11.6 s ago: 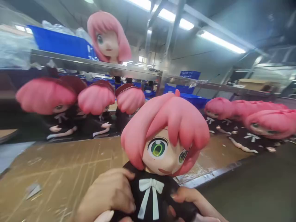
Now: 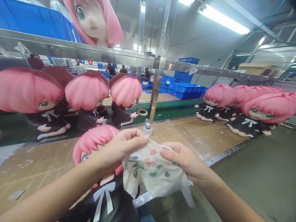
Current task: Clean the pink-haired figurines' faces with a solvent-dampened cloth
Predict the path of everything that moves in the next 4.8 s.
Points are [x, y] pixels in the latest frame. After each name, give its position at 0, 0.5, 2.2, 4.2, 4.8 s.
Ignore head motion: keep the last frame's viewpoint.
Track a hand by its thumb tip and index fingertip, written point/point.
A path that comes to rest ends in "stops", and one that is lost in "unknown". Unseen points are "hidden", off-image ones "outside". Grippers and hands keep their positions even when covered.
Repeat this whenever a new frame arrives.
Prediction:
paint-stained white cloth: [153, 171] [150, 173] [158, 127] [168, 127] [156, 157]
left hand: [150, 137]/[141, 144] [158, 143]/[146, 151] unknown
right hand: [161, 150]/[155, 156] [153, 150]/[153, 162] [155, 130]/[153, 128] [160, 129]/[161, 123] unknown

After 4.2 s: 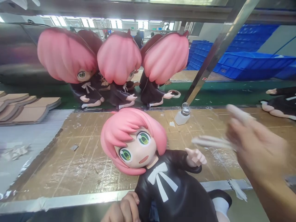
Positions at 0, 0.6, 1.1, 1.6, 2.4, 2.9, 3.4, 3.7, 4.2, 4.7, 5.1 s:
pink-haired figurine in black dress: hidden hidden [162, 161] [160, 159] [162, 161] [161, 156] [162, 150] [161, 149] [160, 150] [160, 145] [159, 144]
paint-stained white cloth: [237, 117] [206, 155] [180, 188] [157, 182] [162, 177] [158, 169] [156, 165] [151, 160] [160, 166] [150, 156] [150, 155]

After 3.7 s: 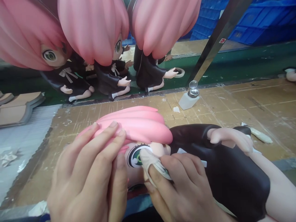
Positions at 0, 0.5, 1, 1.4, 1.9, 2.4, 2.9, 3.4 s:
pink-haired figurine in black dress: [166, 151] [165, 153] [165, 147] [163, 145] [165, 142] [166, 159] hidden hidden
paint-stained white cloth: [154, 165] [165, 171] [151, 159] [151, 158] [154, 154] [228, 200] hidden hidden
left hand: [122, 164]/[129, 134] [121, 159]/[128, 131] [121, 156]/[129, 128] [122, 153]/[126, 126] [128, 141]/[129, 121] [119, 143]/[133, 124] unknown
right hand: [157, 180]/[153, 172] [161, 176]/[156, 168] [155, 175]/[150, 165] [152, 174]/[146, 164] [150, 164]/[145, 152] [252, 188]/[211, 196] unknown

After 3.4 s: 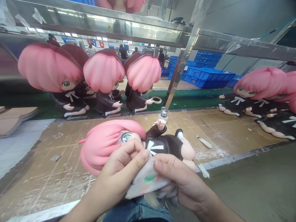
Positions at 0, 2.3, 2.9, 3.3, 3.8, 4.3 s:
pink-haired figurine in black dress: [143, 146] hidden [140, 147] [138, 148] [137, 146] [139, 140]
paint-stained white cloth: [149, 179] [165, 115] [175, 116] [157, 151] [145, 152] [140, 143]
right hand: [155, 160]/[157, 176] [164, 119]/[164, 115] [175, 110]/[172, 106] [138, 174]/[133, 162] [126, 167]/[128, 155] [124, 159]/[127, 146]

